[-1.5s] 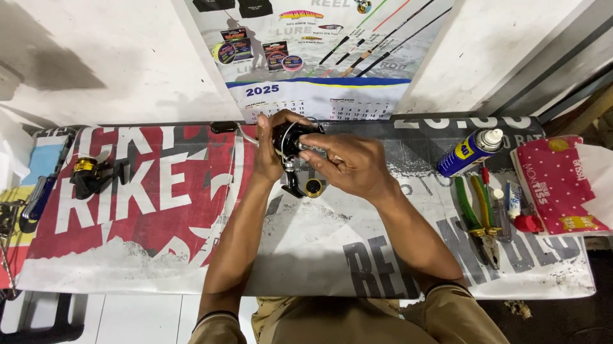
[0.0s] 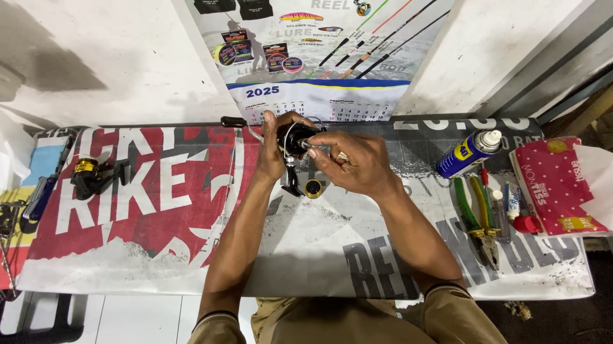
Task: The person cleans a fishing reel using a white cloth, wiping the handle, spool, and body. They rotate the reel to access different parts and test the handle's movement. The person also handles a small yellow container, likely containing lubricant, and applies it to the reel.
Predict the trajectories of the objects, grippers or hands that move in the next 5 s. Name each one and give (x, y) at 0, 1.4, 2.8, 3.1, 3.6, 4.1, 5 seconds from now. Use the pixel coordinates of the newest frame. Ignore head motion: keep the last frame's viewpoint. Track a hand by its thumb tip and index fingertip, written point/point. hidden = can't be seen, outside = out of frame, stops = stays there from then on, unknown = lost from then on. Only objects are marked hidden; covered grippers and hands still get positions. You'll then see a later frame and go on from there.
black spinning fishing reel with silver crank: (293, 142) (295, 143) (294, 139) (297, 139) (303, 138) (304, 117) (336, 107)
small crumpled white cloth: (342, 156) hidden (340, 147) (342, 144) (343, 141) hidden hidden
left hand: (266, 112)/(313, 129) (274, 116)/(303, 125) (274, 109)/(315, 131) (279, 109)/(317, 130) (289, 107)/(319, 135) (281, 107)/(316, 114) (302, 121)/(316, 124)
right hand: (313, 149)/(306, 139) (321, 147)/(319, 143) (308, 144)/(301, 127) (311, 143)/(304, 124) (309, 138)/(308, 123) (297, 154)/(295, 138) (329, 149)/(317, 156)

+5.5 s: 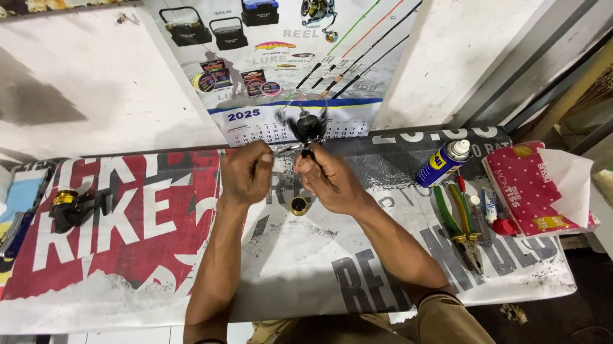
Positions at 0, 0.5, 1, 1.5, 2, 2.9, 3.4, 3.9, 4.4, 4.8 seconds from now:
black spinning fishing reel with silver crank: (307, 130) (307, 132) (302, 140) (315, 128) (307, 145) (306, 141) (293, 149) (288, 156) (303, 145) (290, 160)
left hand: (265, 153)/(271, 165) (267, 150)/(271, 159) (250, 144)/(254, 130) (274, 178)/(283, 175) (270, 146)/(272, 144) (263, 185)/(264, 165) (250, 168)/(254, 159) (241, 156)/(244, 170) (263, 175)/(261, 182) (242, 148)/(243, 172)
right hand: (305, 161)/(294, 172) (318, 168)/(305, 181) (312, 167)/(299, 177) (308, 164)/(297, 164) (313, 168)/(301, 195) (309, 181)/(313, 203) (304, 199)/(307, 214) (281, 211)/(295, 211) (296, 196)/(301, 203) (282, 218)/(295, 215)

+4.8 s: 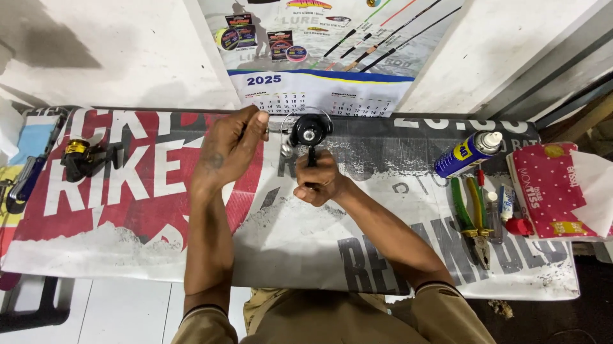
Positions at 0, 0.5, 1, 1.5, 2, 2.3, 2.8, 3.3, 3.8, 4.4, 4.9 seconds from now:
black spinning fishing reel with silver crank: (309, 133) (307, 135) (320, 121) (315, 132) (316, 132) (305, 143) (327, 132) (301, 144) (326, 117) (322, 119) (305, 131)
left hand: (262, 114)/(261, 140) (269, 110)/(264, 131) (266, 123)/(276, 113) (269, 115)/(273, 102) (273, 127)/(274, 123) (259, 106)/(263, 102) (279, 135)/(271, 161) (252, 102)/(251, 131) (275, 153)/(275, 162) (267, 154)/(263, 159) (259, 111)/(249, 128)
right hand: (295, 192)/(307, 190) (302, 193)/(310, 195) (307, 174)/(311, 182) (302, 194)/(306, 198) (305, 192)/(307, 197) (295, 208)/(303, 207) (310, 196)/(314, 196) (294, 206)/(301, 208) (322, 168)/(315, 182) (366, 123)/(347, 157) (354, 128)/(341, 163)

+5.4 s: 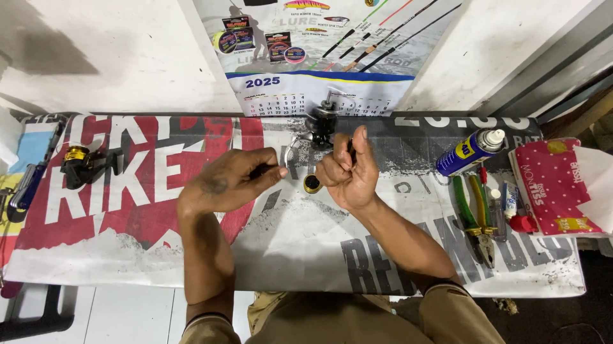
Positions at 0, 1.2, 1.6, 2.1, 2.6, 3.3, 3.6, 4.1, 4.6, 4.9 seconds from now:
black spinning fishing reel with silver crank: (322, 124) (315, 134) (309, 134) (324, 125) (325, 122) (322, 125) (311, 136) (321, 135) (319, 130) (300, 126)
left hand: (279, 172)/(266, 180) (266, 120)/(255, 137) (273, 127)/(269, 139) (284, 171)/(283, 183) (291, 171)/(275, 183) (271, 149)/(269, 173) (273, 138)/(274, 160) (261, 121)/(256, 152) (283, 122)/(310, 122) (260, 106)/(310, 116)
right hand: (365, 131)/(347, 166) (359, 140)/(341, 174) (351, 143)/(335, 177) (365, 137)/(346, 169) (373, 131)/(353, 164) (365, 144)/(345, 176) (351, 152)/(335, 185) (368, 165)/(343, 196) (349, 172)/(327, 195) (313, 165)/(291, 161)

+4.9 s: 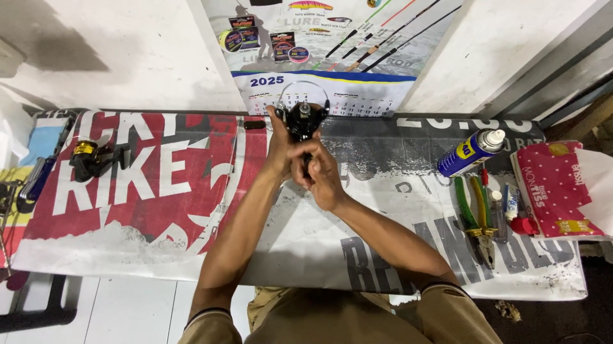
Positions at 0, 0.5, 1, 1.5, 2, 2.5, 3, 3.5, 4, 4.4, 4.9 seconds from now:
black spinning fishing reel with silver crank: (303, 122) (271, 122) (277, 124) (274, 122) (266, 126) (278, 145) (277, 148) (279, 147) (282, 148) (283, 153) (284, 153)
left hand: (264, 102)/(313, 114) (242, 117)/(267, 101) (245, 126)/(290, 98) (239, 125)/(268, 105) (245, 127)/(277, 126) (273, 138)/(294, 138) (272, 138)/(292, 140) (272, 139)/(291, 142) (272, 139)/(291, 143) (265, 141)/(288, 145) (264, 143)/(283, 145)
right hand: (315, 161)/(293, 157) (308, 131)/(298, 118) (296, 145)/(293, 114) (292, 154)/(285, 141) (308, 168)/(298, 158) (294, 148)/(285, 133) (287, 149)/(279, 141) (289, 149)/(283, 142) (290, 152)/(287, 143) (291, 156)/(286, 147) (288, 157)/(286, 147)

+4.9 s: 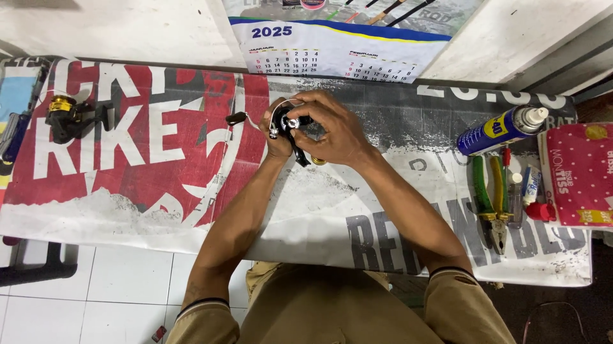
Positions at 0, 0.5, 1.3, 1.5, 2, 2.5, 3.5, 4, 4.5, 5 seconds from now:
black spinning fishing reel with silver crank: (287, 122) (284, 120) (267, 110) (274, 109) (275, 110) (276, 112) (267, 111) (267, 110) (274, 110) (276, 108)
left hand: (265, 110)/(287, 113) (263, 107)/(284, 109) (243, 102)/(272, 110) (245, 98)/(278, 112) (250, 98)/(282, 112) (249, 97)/(283, 112) (244, 102)/(274, 106) (246, 104)/(276, 105) (248, 96)/(283, 106) (249, 100)/(285, 112)
right hand: (294, 130)/(292, 118) (296, 127)/(293, 118) (325, 156)/(319, 146) (323, 174)/(322, 157) (324, 161)/(321, 149) (325, 157)/(323, 152) (301, 133)/(301, 129) (304, 126)/(302, 121) (301, 129)/(299, 123) (320, 156)/(316, 148)

